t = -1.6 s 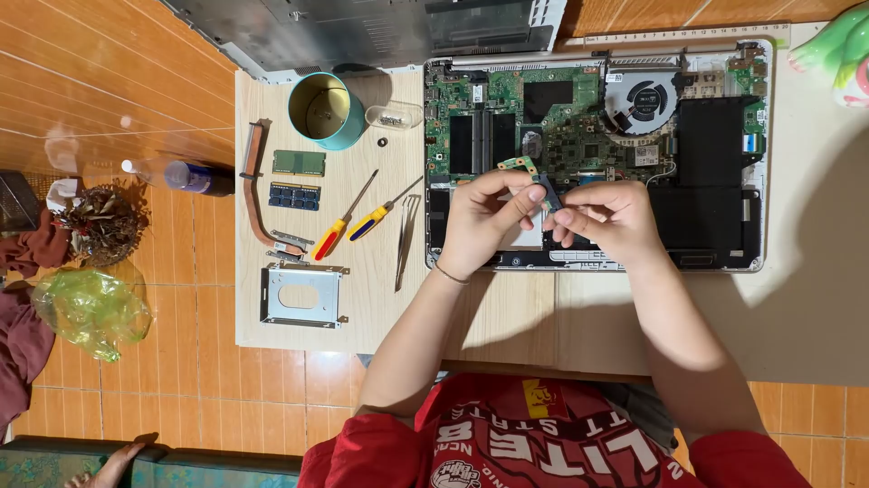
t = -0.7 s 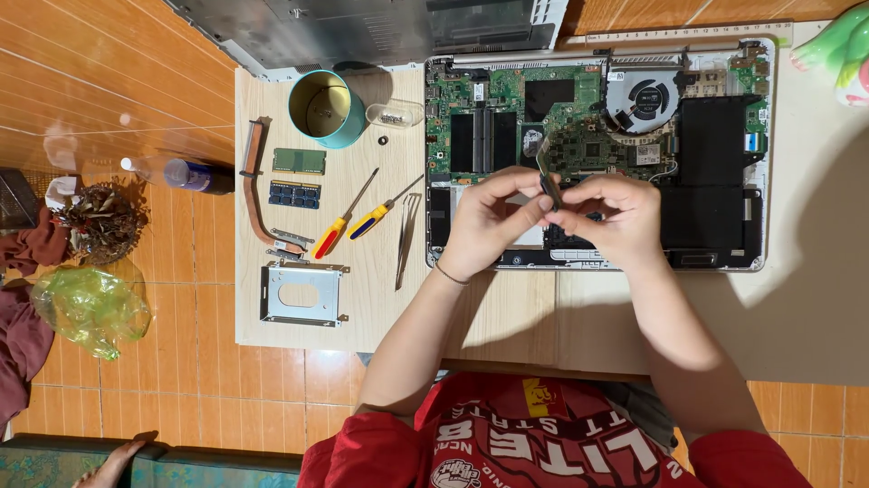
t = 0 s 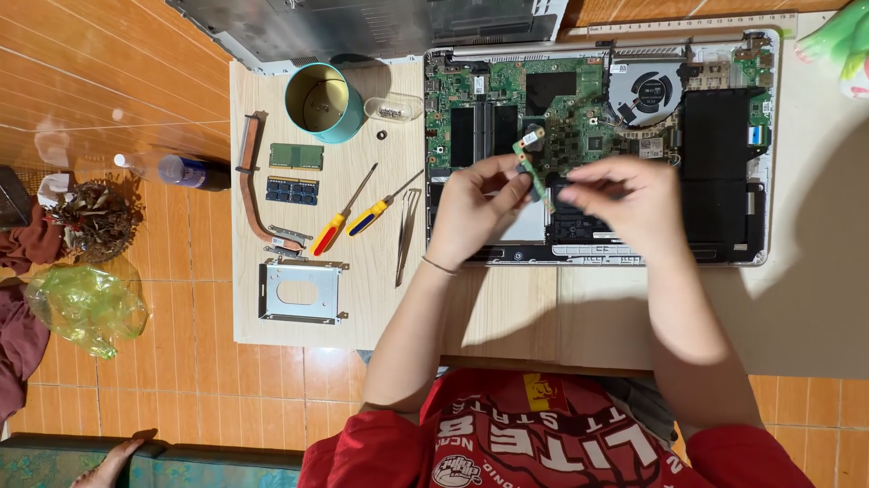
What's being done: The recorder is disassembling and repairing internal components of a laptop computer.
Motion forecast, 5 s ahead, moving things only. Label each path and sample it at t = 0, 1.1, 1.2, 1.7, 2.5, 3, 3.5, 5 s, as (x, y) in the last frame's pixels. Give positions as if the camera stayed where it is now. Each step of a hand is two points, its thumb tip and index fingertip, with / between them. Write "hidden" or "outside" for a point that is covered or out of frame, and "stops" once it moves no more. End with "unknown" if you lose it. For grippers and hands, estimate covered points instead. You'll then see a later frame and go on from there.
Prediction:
small green connector circuit board: (530, 165) (438, 125) (434, 124) (431, 139) (432, 177) (437, 233) (455, 381) (678, 407)
opened laptop with exposed motherboard: (600, 152) (600, 152) (600, 152) (600, 152) (618, 159) (607, 204) (582, 285) (561, 270)
left hand: (525, 180)/(528, 161) (439, 134)/(440, 140) (430, 134)/(426, 136) (412, 127)/(425, 131) (406, 162)/(421, 150) (423, 227)/(430, 219) (422, 362)/(413, 302) (626, 402)/(648, 388)
right hand: (566, 192)/(573, 175) (557, 271)/(558, 235) (558, 312)/(543, 274) (609, 290)/(580, 264) (592, 263)/(587, 258) (635, 311)/(608, 315) (663, 364)/(639, 339) (655, 346)/(627, 334)

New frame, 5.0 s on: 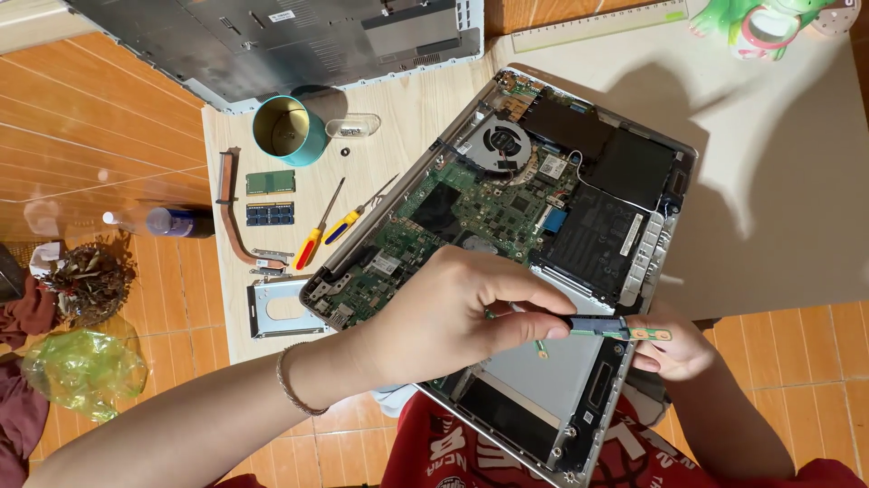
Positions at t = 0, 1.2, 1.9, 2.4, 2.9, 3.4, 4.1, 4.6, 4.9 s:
small green connector circuit board: (597, 327) (549, 303) (549, 307) (550, 309) (553, 310) (554, 308) (533, 303) (518, 294) (518, 296)
left hand: (556, 332)/(573, 317) (513, 320)/(513, 310) (516, 307)/(528, 298) (519, 319)/(529, 306) (519, 325)/(535, 309) (521, 325)/(538, 305) (522, 312)/(532, 284) (469, 291)/(501, 273) (467, 295)/(499, 274)
right hand: (626, 318)/(601, 312) (589, 342)/(575, 317) (584, 345)/(570, 325) (582, 348)/(571, 325) (580, 349)/(571, 331) (578, 344)/(571, 314) (564, 324)/(555, 317) stops

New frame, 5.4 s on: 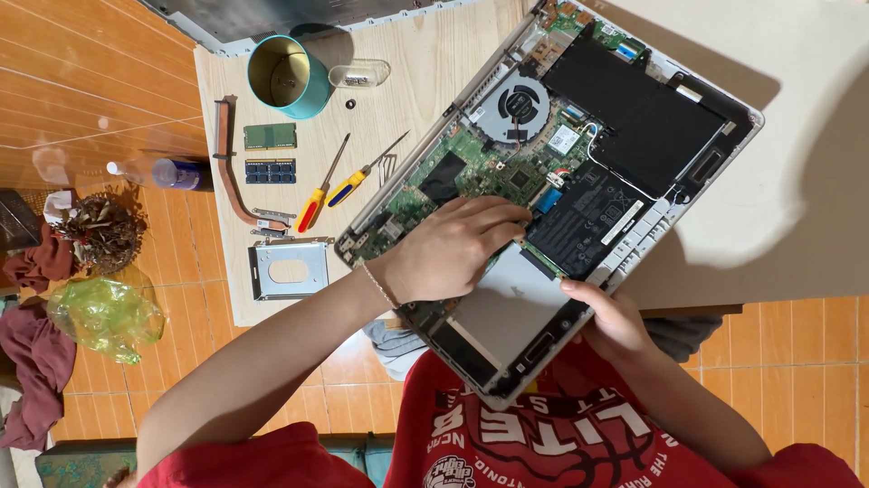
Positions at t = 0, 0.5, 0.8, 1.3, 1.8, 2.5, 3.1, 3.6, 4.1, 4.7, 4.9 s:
small green connector circuit board: (539, 260) (529, 194) stops
opened laptop with exposed motherboard: (546, 198) (543, 171) (545, 158) (541, 142) (534, 130) (546, 144) (590, 156) (603, 166) (592, 176) (598, 175) (595, 149)
left hand: (486, 257)/(519, 231) (368, 241)/(354, 207) (409, 253)/(365, 223) (402, 217)/(384, 178) (399, 195)/(384, 157) (433, 197)/(413, 163) (471, 172)/(444, 139) (460, 215)/(406, 171) (519, 289)/(469, 248) (458, 248)/(411, 218) (465, 254)/(419, 221)
right hand: (571, 285)/(562, 274) (551, 264)/(537, 270) (545, 253)/(532, 255) (526, 239)/(518, 246) (560, 280)/(534, 267) (714, 190)/(743, 158) (684, 252)/(738, 221) (824, 191)/(864, 170) (755, 124)/(769, 94) (755, 184)/(793, 138) (780, 122)/(797, 84)

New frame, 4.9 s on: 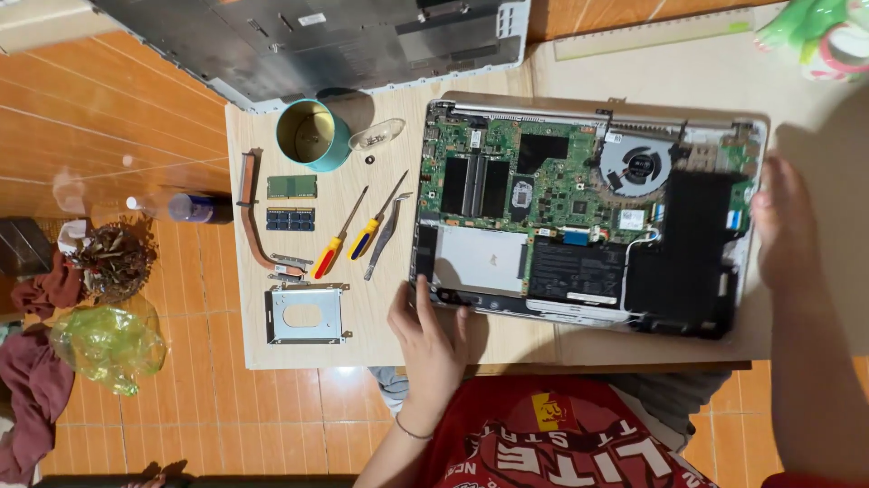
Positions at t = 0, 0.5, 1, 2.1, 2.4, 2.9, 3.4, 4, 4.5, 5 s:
opened laptop with exposed motherboard: (587, 216) (586, 187) (576, 188) stops
yellow and blue screwdriver: (376, 221) (376, 221) (376, 221) (374, 214) (372, 216) (353, 225) (362, 219) (395, 242) (546, 256) (514, 149)
left hand: (462, 309)/(418, 277) (479, 310)/(445, 285) (485, 320)/(449, 294) (372, 242)/(360, 226) (374, 238)/(363, 225) (339, 237)/(338, 223) (342, 227)/(329, 219) (382, 238)/(408, 227) (542, 282)/(544, 253) (517, 142)/(507, 141)
right hand: (761, 195)/(776, 159) (756, 122)/(754, 93) (505, 245)/(495, 199) (604, 240)/(607, 208) (605, 240)/(607, 209) (627, 198)/(627, 175) (654, 168)/(655, 160) (614, 202)/(615, 195) (588, 213)/(586, 207) (588, 211)/(587, 202)

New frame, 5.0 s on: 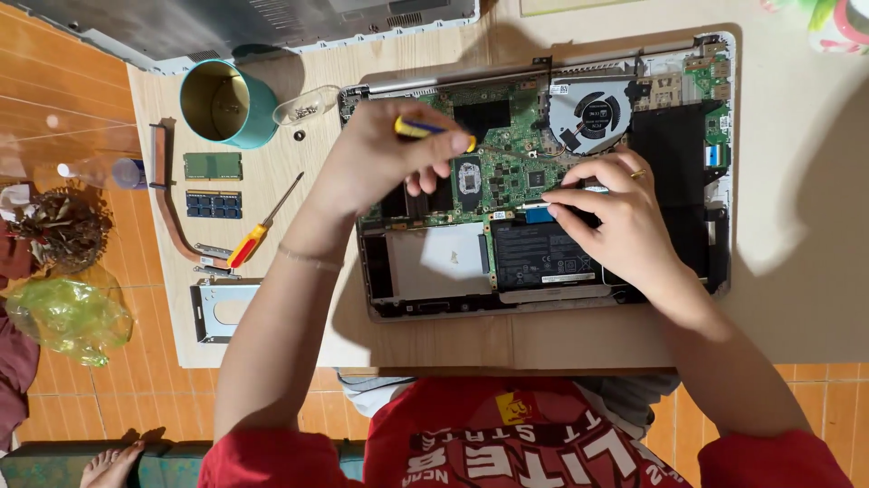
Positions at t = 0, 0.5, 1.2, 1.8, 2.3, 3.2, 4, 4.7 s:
yellow and blue screwdriver: (464, 142) (477, 104) (515, 119) (516, 121) (212, 162) (520, 130) (538, 120) (535, 136)
left hand: (461, 140)/(455, 133) (482, 87)/(480, 109) (540, 90)/(512, 106) (536, 95)/(512, 112) (180, 135)/(198, 146) (548, 114)/(524, 115) (562, 104)/(536, 105) (569, 148)/(537, 134)

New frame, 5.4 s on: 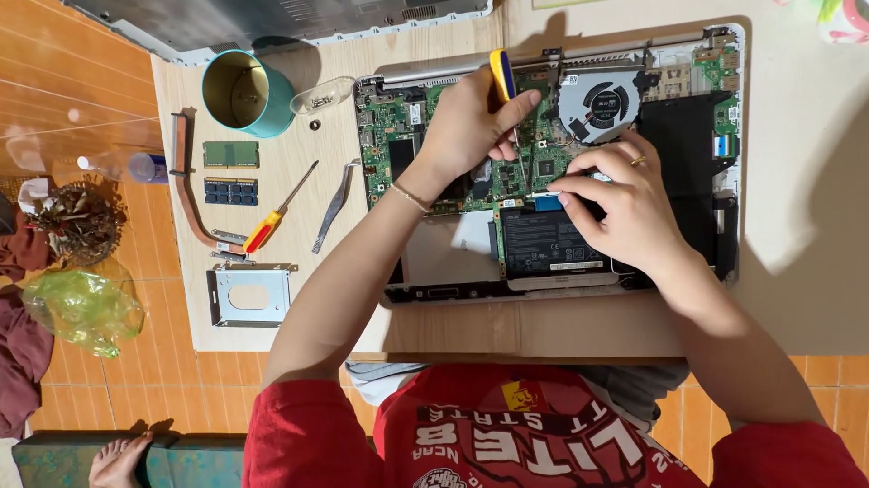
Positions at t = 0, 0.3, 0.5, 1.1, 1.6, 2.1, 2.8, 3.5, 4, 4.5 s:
yellow and blue screwdriver: (512, 114) (523, 107) (546, 160) (491, 114) (448, 251) (472, 227) (483, 230) (488, 230) (491, 229) (446, 229)
left hand: (535, 95)/(512, 108) (550, 102)/(523, 101) (563, 169)/(533, 142) (519, 103)/(497, 126) (446, 259)/(441, 249) (465, 233)/(467, 220) (491, 239)/(485, 220) (491, 239)/(489, 219) (495, 239)/(493, 219) (453, 238)/(450, 217)
right hand: (560, 199)/(558, 193) (561, 197)/(560, 192) (564, 197)/(564, 190) (571, 197)/(561, 192) (567, 201)/(560, 196) (570, 206)/(558, 205) (551, 249)/(551, 216) (557, 243)/(548, 216) (559, 238)/(557, 201) (550, 207)/(555, 187)

